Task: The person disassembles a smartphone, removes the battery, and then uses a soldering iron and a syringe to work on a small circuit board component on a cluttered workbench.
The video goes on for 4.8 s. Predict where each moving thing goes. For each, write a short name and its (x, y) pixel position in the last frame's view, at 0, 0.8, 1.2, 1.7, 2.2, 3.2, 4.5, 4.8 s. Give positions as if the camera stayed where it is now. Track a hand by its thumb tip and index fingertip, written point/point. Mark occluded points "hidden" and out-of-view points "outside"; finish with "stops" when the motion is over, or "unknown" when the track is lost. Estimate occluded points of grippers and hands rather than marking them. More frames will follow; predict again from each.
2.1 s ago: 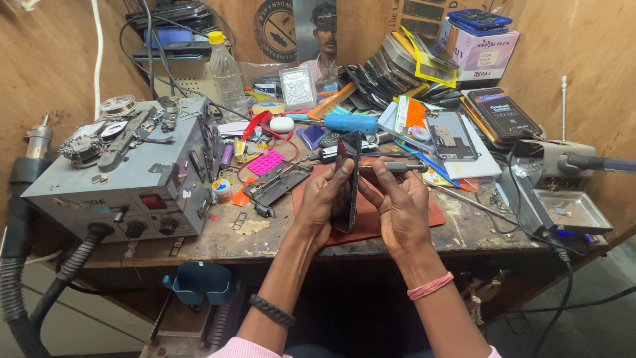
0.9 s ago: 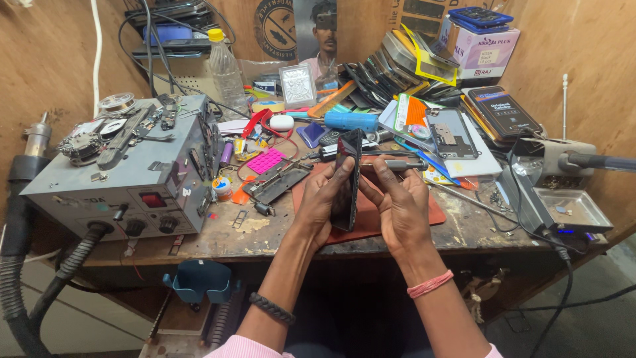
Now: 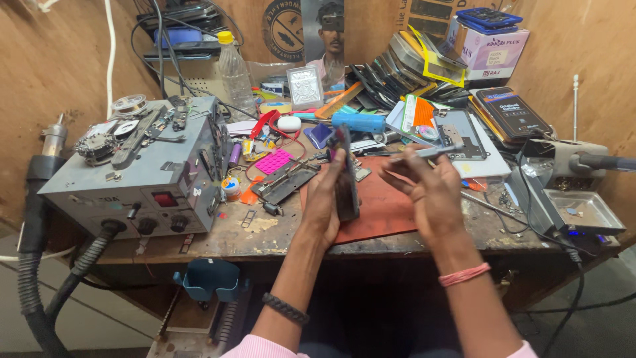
opened black smartphone: (345, 174) (333, 155) (257, 120) (131, 122) (160, 141) (173, 136) (174, 151) (174, 151)
silver precision screwdriver: (429, 152) (409, 174) (410, 176) (409, 177) (407, 177) (409, 179) (399, 188) (399, 188)
blue-grey soldering iron: (606, 162) (606, 162) (606, 162) (606, 162) (606, 162) (606, 162) (606, 162) outside
left hand: (338, 154)/(348, 167) (357, 173)/(307, 144) (236, 90)/(262, 101) (157, 103)/(144, 119) (187, 158)/(127, 149) (195, 149)/(144, 142) (352, 171)/(351, 162) (349, 174)/(351, 165)
right hand: (410, 152)/(405, 152) (407, 184)/(420, 171) (411, 185)/(426, 168) (408, 184)/(427, 165) (406, 184)/(428, 165) (405, 184)/(430, 160) (437, 171)/(442, 162) (574, 165)/(612, 167)

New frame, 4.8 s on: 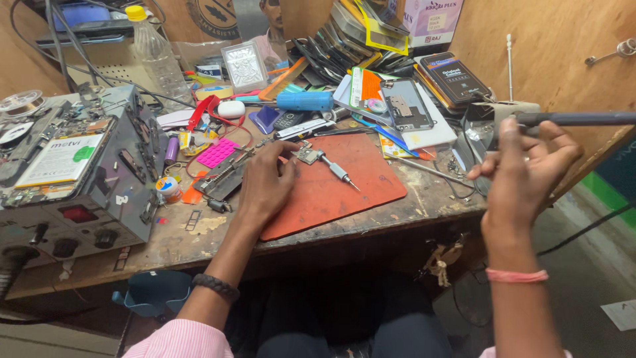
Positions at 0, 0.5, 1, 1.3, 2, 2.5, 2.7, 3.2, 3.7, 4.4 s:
silver precision screwdriver: (338, 171) (339, 171) (371, 146) (364, 143) (370, 140) stops
small circuit board: (307, 154) (303, 154) (297, 153) (297, 153) (313, 160) (311, 174) (311, 174) (322, 186) (327, 184) (327, 190)
blue-grey soldering iron: (566, 118) (578, 120) outside (509, 171) (418, 165) (415, 168) (410, 170) (414, 171) (407, 176) (408, 177)
left hand: (292, 159)/(294, 148) (327, 174)/(339, 161) (358, 146)/(363, 144) (340, 144)/(353, 126) (308, 164)/(318, 138) (312, 184)/(306, 149) (303, 186)/(302, 153) (321, 200)/(306, 174) (322, 194)/(313, 166) (327, 176)/(321, 173)
right hand: (508, 126)/(542, 124) (539, 119)/(563, 119) (615, 100)/(613, 98) (467, 131)/(455, 119) (386, 149)/(374, 147) (382, 154)/(373, 151) (377, 159)/(371, 158) (389, 159)/(376, 150) (377, 170)/(369, 166) (372, 170)/(369, 167)

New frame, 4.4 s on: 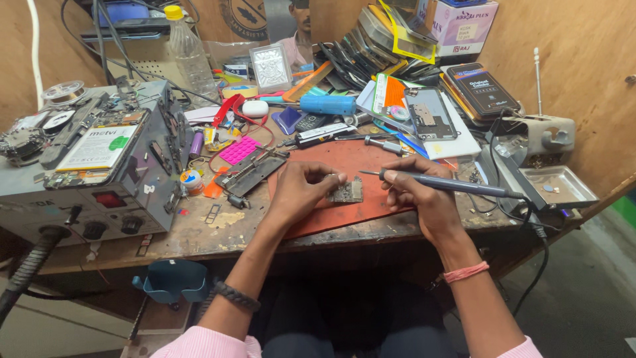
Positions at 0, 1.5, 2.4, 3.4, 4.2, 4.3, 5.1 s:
blue-grey soldering iron: (433, 182) (420, 186) stops
right hand: (391, 175)/(387, 171) (377, 185)/(375, 182) stops

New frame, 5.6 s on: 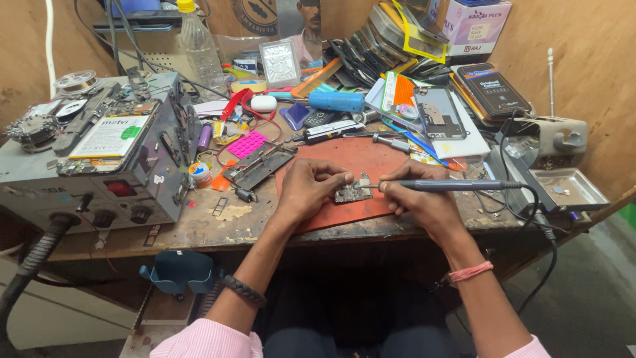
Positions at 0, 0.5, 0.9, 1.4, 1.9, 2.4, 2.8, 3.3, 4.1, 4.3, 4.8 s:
blue-grey soldering iron: (427, 185) (429, 187) (429, 186) (414, 191) (416, 186) (419, 179) (416, 183) stops
left hand: (351, 175)/(348, 176) (347, 174)/(345, 169) (343, 200)/(338, 181) (341, 211)/(337, 187) stops
right hand: (385, 186)/(384, 183) (386, 187)/(384, 183) (387, 186)/(380, 177) (373, 200)/(375, 194) (377, 192)/(379, 184) (382, 189)/(376, 180) (377, 190)/(374, 186) (372, 193)/(372, 190) (371, 196)/(370, 192) stops

